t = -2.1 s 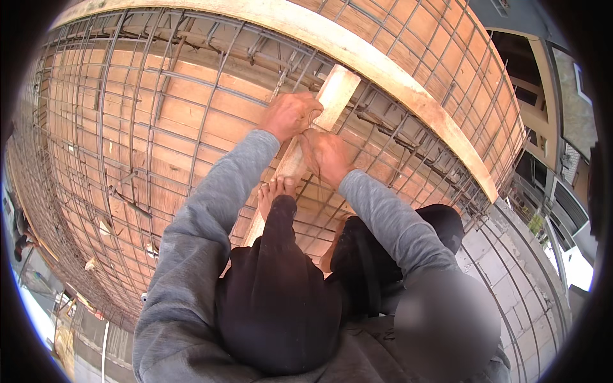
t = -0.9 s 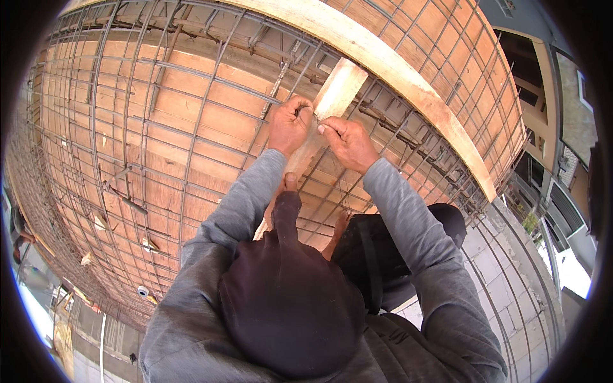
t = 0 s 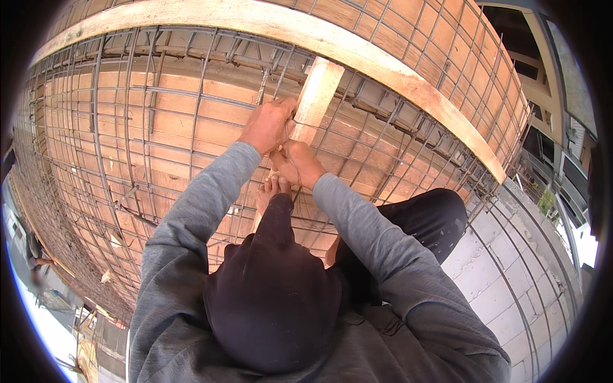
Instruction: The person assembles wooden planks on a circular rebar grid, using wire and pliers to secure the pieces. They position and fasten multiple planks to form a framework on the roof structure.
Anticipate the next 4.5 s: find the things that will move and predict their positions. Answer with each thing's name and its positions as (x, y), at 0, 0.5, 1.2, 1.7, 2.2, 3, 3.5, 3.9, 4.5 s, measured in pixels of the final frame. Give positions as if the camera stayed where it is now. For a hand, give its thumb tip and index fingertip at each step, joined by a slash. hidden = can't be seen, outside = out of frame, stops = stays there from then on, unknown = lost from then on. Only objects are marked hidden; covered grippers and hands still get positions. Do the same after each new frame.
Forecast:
long-handled pliers: (132, 213) (132, 213) (132, 213) (131, 210) (119, 177) (356, 97) (299, 85) (275, 85) (274, 96)
thin tie wire: (295, 127) (312, 126) (292, 133) (286, 128) (286, 128) (295, 109) (291, 117) (281, 123) (280, 116)
left hand: (289, 120)/(289, 112) (288, 119)/(294, 114) (304, 114)/(301, 111) (146, 205)/(146, 219) (156, 177)/(165, 175) (287, 114)/(297, 116) (271, 116)/(287, 116) (263, 118)/(282, 121) (262, 104)/(280, 112)
right hand: (271, 147)/(276, 152) (344, 146)/(336, 135) (255, 195)/(259, 188) (341, 101)/(336, 93) (264, 39)/(258, 19) (380, 103)/(373, 97) (330, 97)/(325, 80) (308, 99)/(302, 83) (298, 102)/(298, 93)

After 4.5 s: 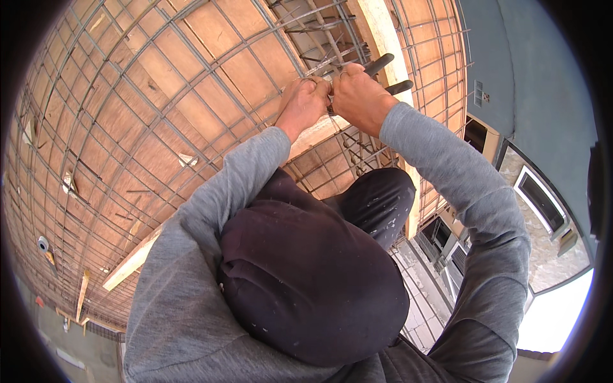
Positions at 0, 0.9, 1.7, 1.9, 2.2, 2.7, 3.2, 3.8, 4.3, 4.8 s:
long-handled pliers: (359, 88) (370, 109) (384, 109) (386, 112) (391, 110) (391, 91) (399, 103) (391, 144) (387, 138) (393, 126)
thin tie wire: (328, 101) (328, 107) (342, 116) (346, 119) (342, 118) hidden hidden hidden (349, 119) hidden
left hand: (326, 82)/(326, 99) (322, 126)/(324, 79) (372, 132)/(368, 122) (365, 118)/(381, 95) (322, 20)/outside (371, 107)/(363, 100) (378, 119)/(373, 102) (382, 141)/(380, 132) (392, 137)/(393, 122) (394, 133)/(390, 119)
right hand: (351, 103)/(355, 96) (382, 123)/(389, 117) (402, 106)/(400, 97) (442, 93)/(431, 104) (441, 90)/(433, 99) (391, 57)/(393, 36) (384, 80)/(373, 71) (392, 162)/(401, 123) (418, 134)/(406, 148) (417, 118)/(404, 134)

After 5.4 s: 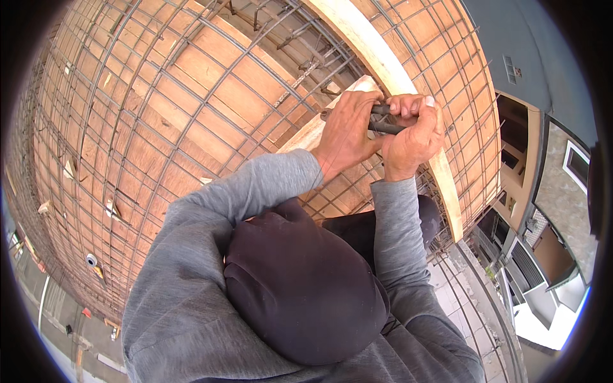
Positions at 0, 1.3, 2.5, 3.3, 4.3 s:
long-handled pliers: (369, 117) (378, 149) (366, 120) (337, 56) (342, 301)
long piece of thin tie wire: hidden hidden hidden (365, 67) outside
left hand: (399, 132)/(388, 109) (377, 155)/(386, 141) (386, 119)/(376, 106) (369, 81)/(358, 83) outside
right hand: (419, 98)/(404, 109) (394, 173)/(409, 152) (382, 115)/(376, 102) (471, 148)/(459, 129) outside

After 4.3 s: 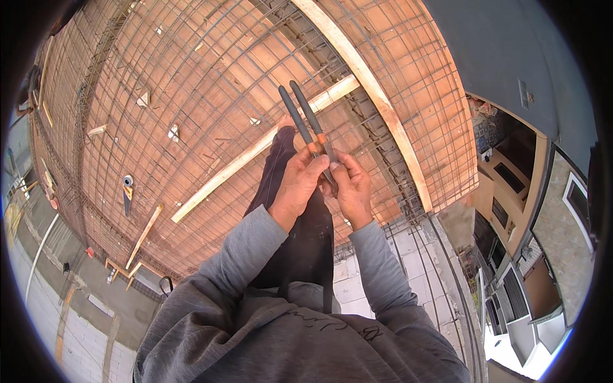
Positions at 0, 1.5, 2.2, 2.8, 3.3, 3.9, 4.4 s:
long-handled pliers: (312, 136) (330, 187) (303, 217) (284, 185) (223, 195) stops
long piece of thin tie wire: (324, 165) (186, 293) (205, 299) (194, 292) (161, 306) (189, 307) (190, 296)
left hand: (327, 153)/(332, 148) (136, 263)/(139, 255) (199, 292)/(203, 280) (193, 293)/(192, 292) (156, 310)/(156, 308) (175, 309)/(176, 309) (191, 292)/(194, 288)
right hand: (333, 162)/(325, 151) (285, 309)/(272, 297) (214, 312)/(206, 306) (211, 298)/(190, 285) (158, 297)/(156, 290) (193, 305)/(189, 304) (184, 299)/(180, 300)

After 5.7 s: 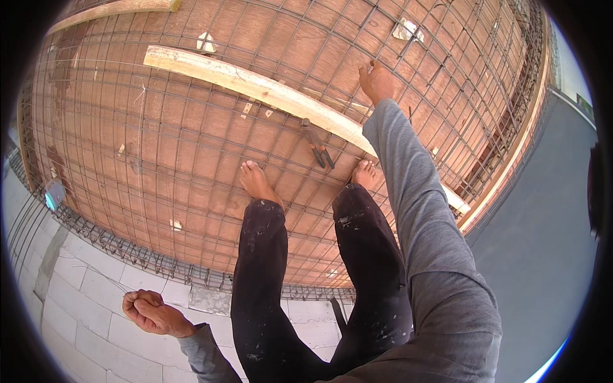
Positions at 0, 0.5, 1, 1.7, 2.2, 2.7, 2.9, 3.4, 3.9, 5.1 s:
long piece of thin tie wire: (110, 282) (346, 232) outside hidden hidden hidden hidden hidden hidden hidden
left hand: (133, 296)/(133, 289) (288, 261)/(302, 244) outside unknown
right hand: (366, 66)/(370, 65) (392, 215)/(394, 207) unknown

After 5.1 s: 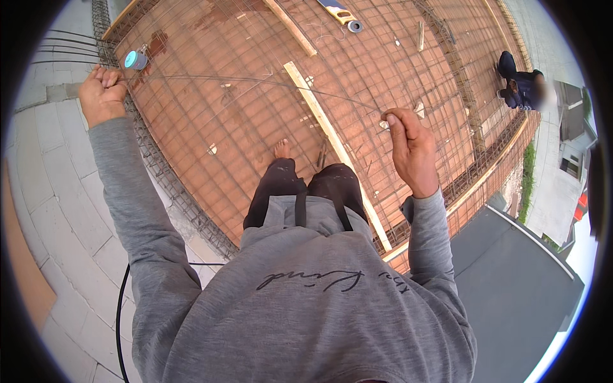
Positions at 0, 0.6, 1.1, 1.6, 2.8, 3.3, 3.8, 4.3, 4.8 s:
long piece of thin tie wire: (259, 81) (310, 125) (348, 83) (304, 75) (311, 80) (309, 82) (310, 88) stops
left hand: (99, 69)/(98, 65) (261, 108)/(261, 110) (309, 102)/(307, 105) (304, 88)/(295, 91) (286, 87)/(284, 87) (283, 79)/(284, 78) (291, 90)/(293, 90) stops
right hand: (357, 138)/(357, 137) (374, 134)/(366, 112) (359, 85)/(357, 88) (304, 76)/(305, 75) (318, 79)/(316, 78) (316, 82)/(315, 81) (315, 90)/(315, 89) stops

